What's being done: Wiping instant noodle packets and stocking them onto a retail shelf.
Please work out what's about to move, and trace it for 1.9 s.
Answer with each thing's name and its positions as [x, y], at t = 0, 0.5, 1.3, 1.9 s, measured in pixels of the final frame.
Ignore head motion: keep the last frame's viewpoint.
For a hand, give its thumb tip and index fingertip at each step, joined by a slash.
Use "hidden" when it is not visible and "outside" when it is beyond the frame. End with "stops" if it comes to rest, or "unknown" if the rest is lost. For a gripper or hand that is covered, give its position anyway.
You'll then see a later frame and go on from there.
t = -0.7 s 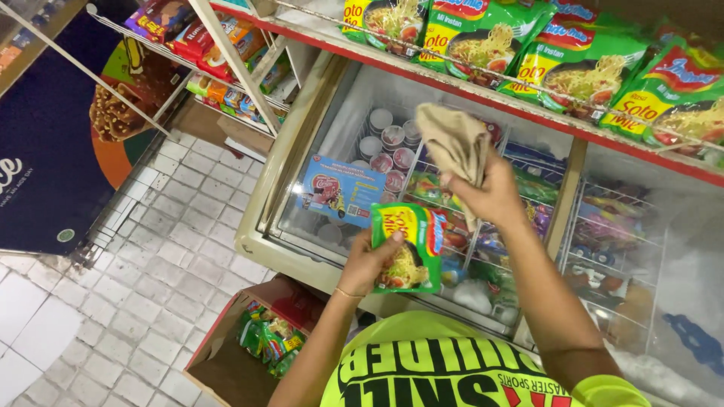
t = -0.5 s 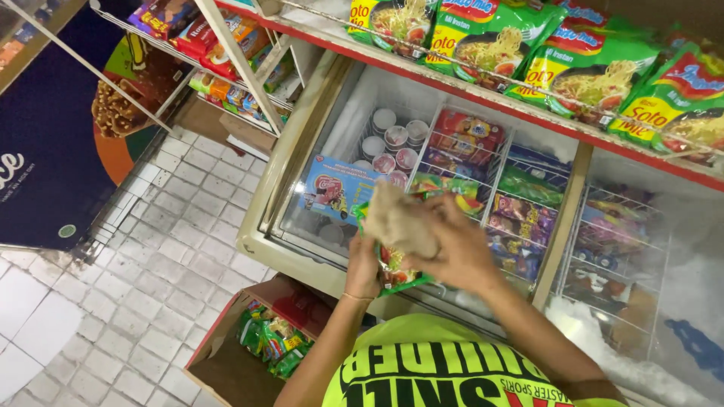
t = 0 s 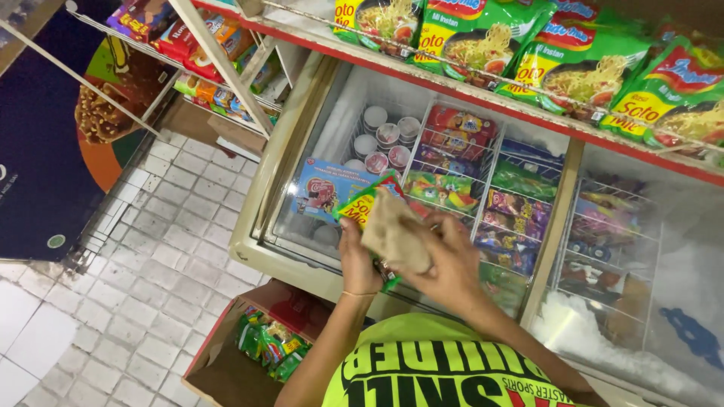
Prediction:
green instant noodle packet: [373, 215] [373, 219] [290, 17] outside
beige cloth: [396, 233] [455, 236] [382, 12] [419, 5]
left hand: [339, 216]/[365, 213] [319, 218]/[352, 206] [292, 30]/[280, 27] outside
right hand: [393, 268]/[404, 224] [452, 252]/[455, 226] [384, 46]/[380, 16] [404, 33]/[415, 13]

